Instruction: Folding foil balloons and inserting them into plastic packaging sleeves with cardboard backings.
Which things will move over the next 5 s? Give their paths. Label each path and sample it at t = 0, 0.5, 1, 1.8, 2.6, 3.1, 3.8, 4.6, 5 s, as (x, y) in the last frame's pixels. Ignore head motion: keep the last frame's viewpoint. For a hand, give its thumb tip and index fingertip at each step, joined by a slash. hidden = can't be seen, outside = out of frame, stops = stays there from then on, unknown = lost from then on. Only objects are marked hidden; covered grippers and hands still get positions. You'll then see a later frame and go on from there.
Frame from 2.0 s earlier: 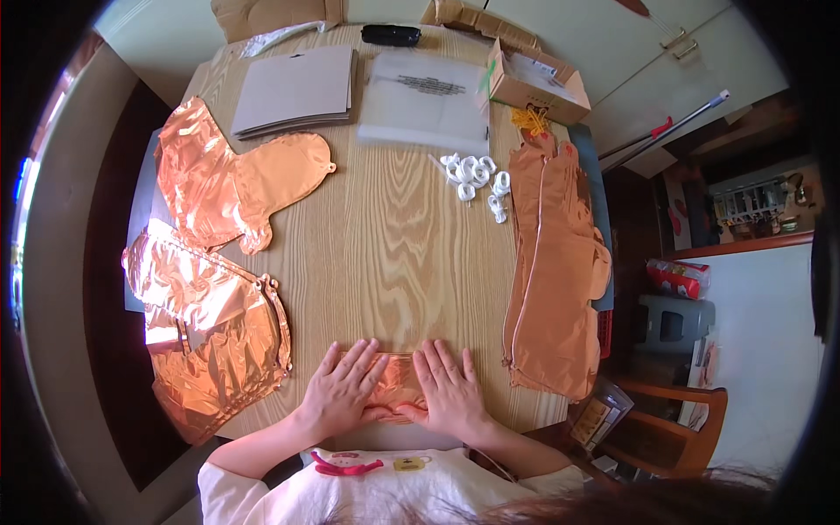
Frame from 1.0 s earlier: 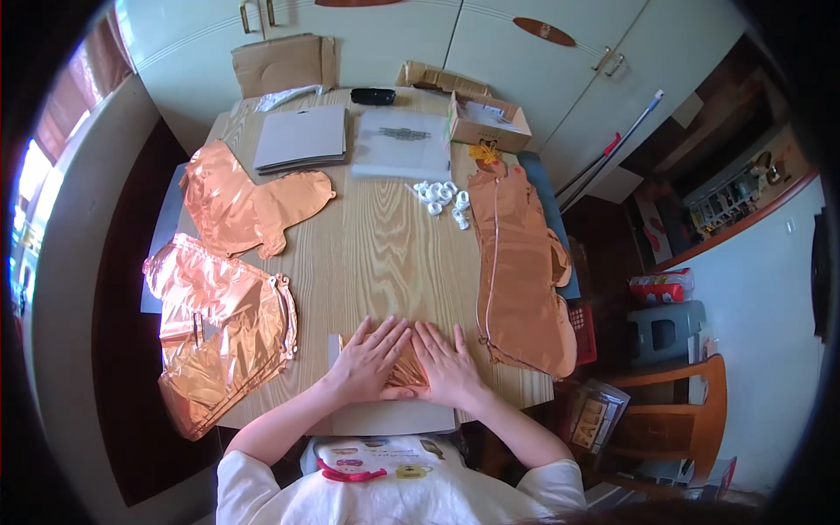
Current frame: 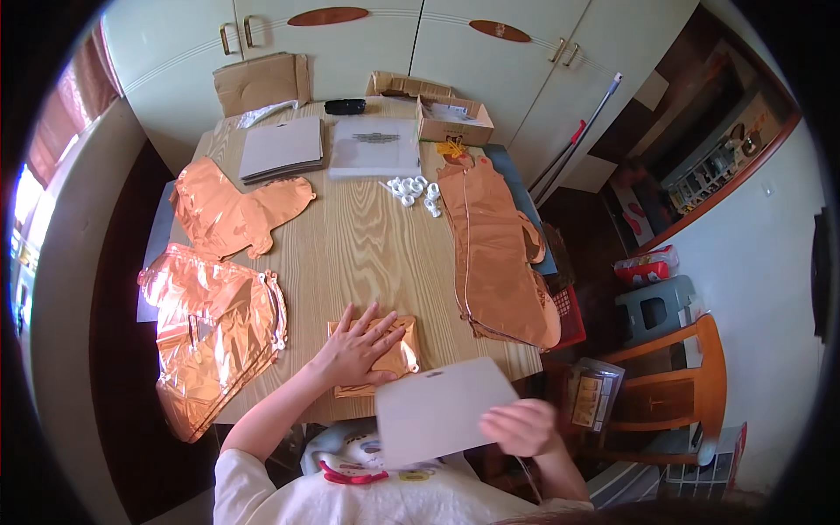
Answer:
folded copper foil balloon: (381, 356) (367, 371) (336, 378) (323, 343) (342, 342) (346, 341) (347, 339) (352, 338) (368, 357)
cardboard backing card with FALL print: (446, 411) (494, 305) (426, 309) (354, 329) (348, 333) (348, 333) (348, 333) (353, 331) (377, 343)
left hand: (394, 377)/(400, 327) (387, 412)/(389, 363) (323, 414)/(333, 388) (306, 357)/(320, 347) (321, 349)/(328, 350) (343, 357)/(316, 311) (349, 391)/(326, 313) (353, 391)/(339, 319) (392, 391)/(356, 343)
right hand: (493, 425)/(484, 421) (533, 337)/(534, 322) (471, 330)/(480, 306) (384, 361)/(379, 346) (377, 370)/(350, 296) (383, 372)/(350, 295) (395, 370)/(361, 293) (399, 360)/(370, 289) (374, 360)/(373, 323)

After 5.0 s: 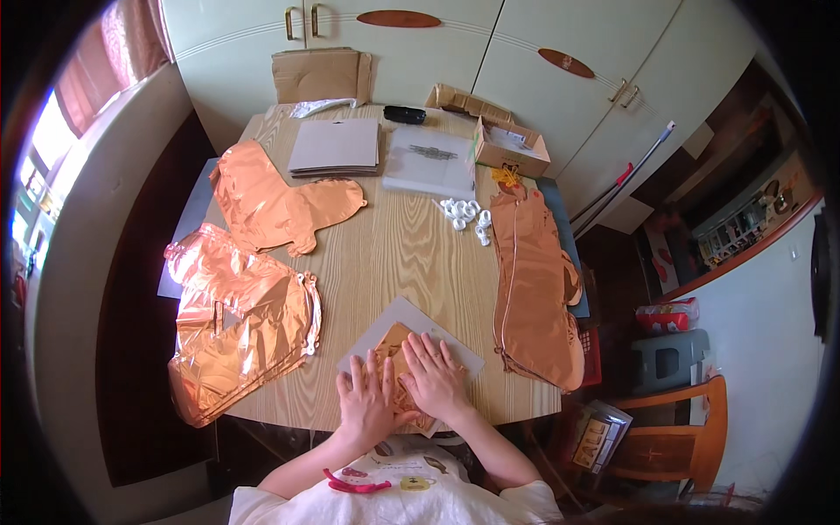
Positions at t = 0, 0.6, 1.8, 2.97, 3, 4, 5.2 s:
folded copper foil balloon: (396, 374) (422, 377) stops
cardboard backing card with FALL print: (407, 361) (428, 364) stops
left hand: (413, 410)/(386, 358) (373, 408)/(375, 375) (375, 393)/(381, 369) (405, 419)/(397, 346) (409, 422)/(403, 350) (439, 408)/(427, 346) (439, 409)/(448, 367)
right hand: (401, 377)/(406, 341) (399, 384)/(407, 345) (392, 388)/(400, 343) (390, 395)/(408, 339) (390, 395)/(408, 339) (432, 385)/(442, 345) (472, 394)/(466, 382)

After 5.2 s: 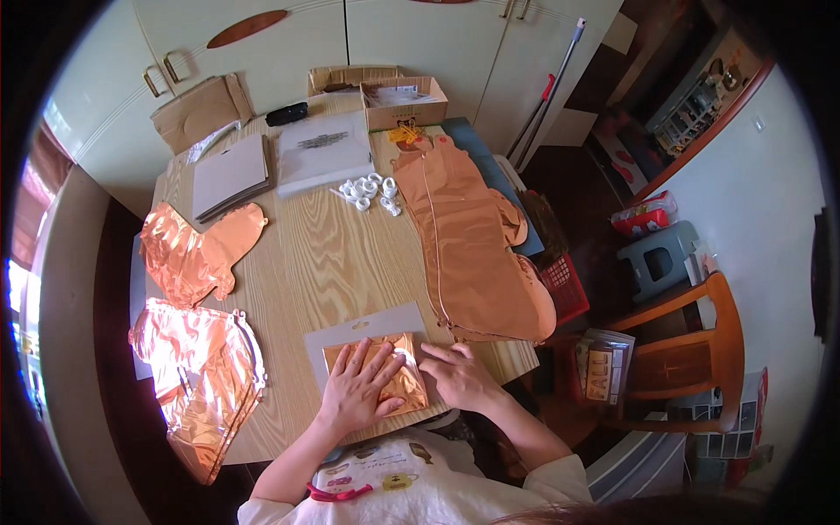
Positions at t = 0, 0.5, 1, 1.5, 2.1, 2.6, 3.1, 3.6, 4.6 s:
right hand: (436, 376)/(424, 366) (434, 369)/(424, 360) (411, 343)/(416, 322) (416, 336)/(408, 328) (412, 331)/(412, 325) (397, 336)/(410, 335) (398, 336)/(407, 341) (400, 335)/(421, 340) (434, 373)/(424, 365)

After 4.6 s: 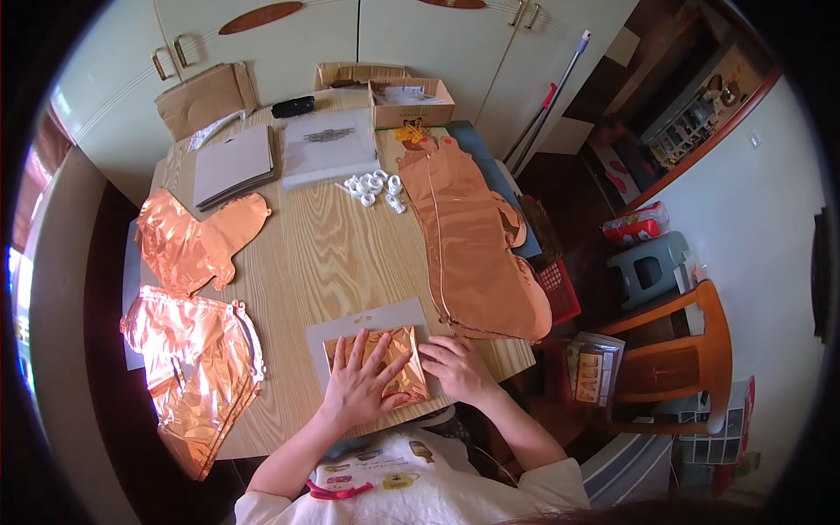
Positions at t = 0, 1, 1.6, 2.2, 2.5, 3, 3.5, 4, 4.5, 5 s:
right hand: (434, 369)/(424, 362) (410, 360)/(423, 333) (416, 343)/(422, 337) (403, 324)/(407, 320) (414, 333)/(405, 327) (411, 333)/(409, 325) (411, 338)/(416, 327) (407, 339)/(415, 323) (394, 385)/(401, 326) (415, 405)/(403, 324)

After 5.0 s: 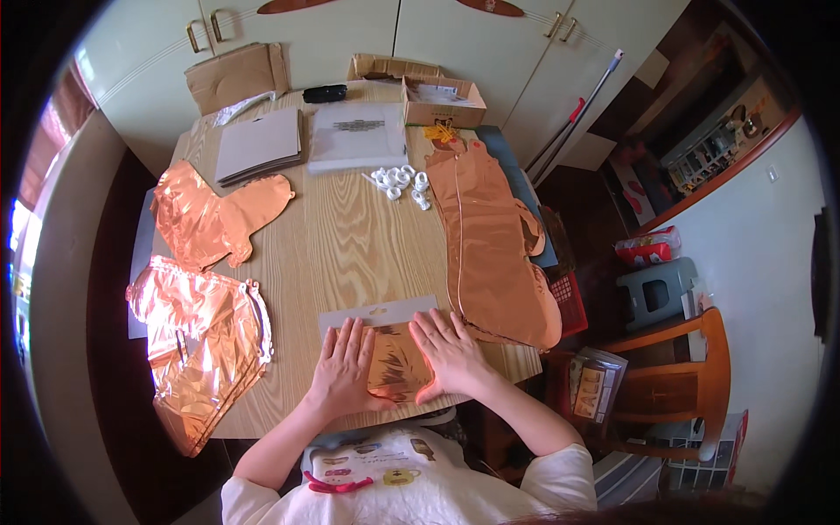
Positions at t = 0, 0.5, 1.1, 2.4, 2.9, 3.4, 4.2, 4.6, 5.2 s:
folded copper foil balloon: (392, 364) (385, 363) (379, 369) (383, 366) (381, 370) (342, 383) (351, 403) (341, 390) (311, 350)
cardboard backing card with FALL print: (387, 354) (383, 356) (378, 362) (378, 360) (380, 363) (343, 378) (346, 394) (339, 380) (311, 335)
left hand: (392, 407)/(366, 329) (355, 410)/(340, 324) (347, 413)/(320, 337) (357, 406)/(343, 366) (370, 410)/(341, 358) (359, 451)/(358, 443) (349, 429)/(367, 427) (335, 417)/(344, 410) (312, 382)/(319, 379)
right hand: (419, 402)/(416, 320) (435, 403)/(416, 321) (429, 407)/(413, 326) (366, 397)/(350, 335) (380, 376)/(375, 316) (362, 378)/(376, 335) (348, 390)/(324, 359) (337, 344)/(318, 309) (359, 156)/(358, 141)

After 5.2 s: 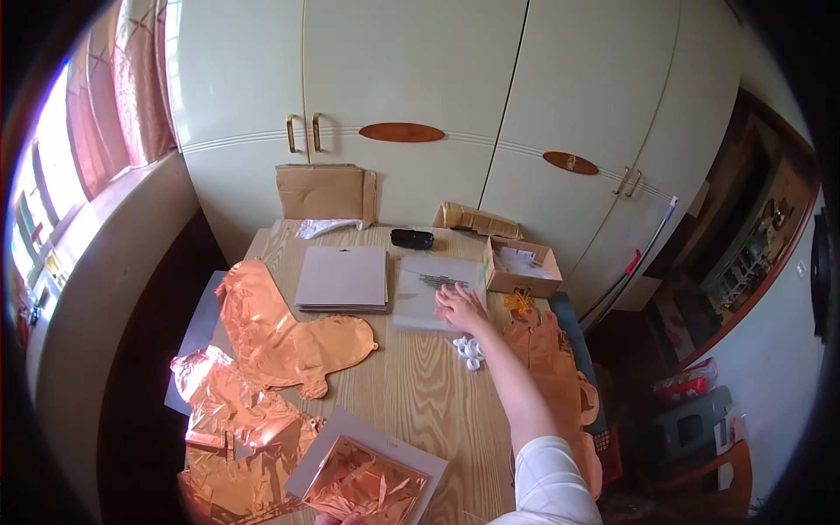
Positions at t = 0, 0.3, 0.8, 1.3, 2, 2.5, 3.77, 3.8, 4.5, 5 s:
folded copper foil balloon: (365, 486) (370, 485) (362, 508) outside outside outside outside outside (403, 524) (409, 517)
cardboard backing card with FALL print: (369, 474) (372, 475) (366, 495) outside (384, 520) (388, 520) (392, 519) (392, 521) (404, 516) (409, 509)
clear plastic sleeve with printed text: (440, 291) (436, 290) (431, 341) (419, 466) (423, 483) (409, 495) outside outside outside (405, 523)
left hand: (360, 513)/(366, 511) (362, 513)/(368, 514) outside/(354, 524) outside outside outside outside outside outside outside
right hand: (436, 310)/(435, 292) (435, 300)/(434, 296) (431, 343)/(430, 328) (419, 466)/(421, 463) (422, 492)/(415, 484) (414, 505)/(414, 502) outside outside outside outside

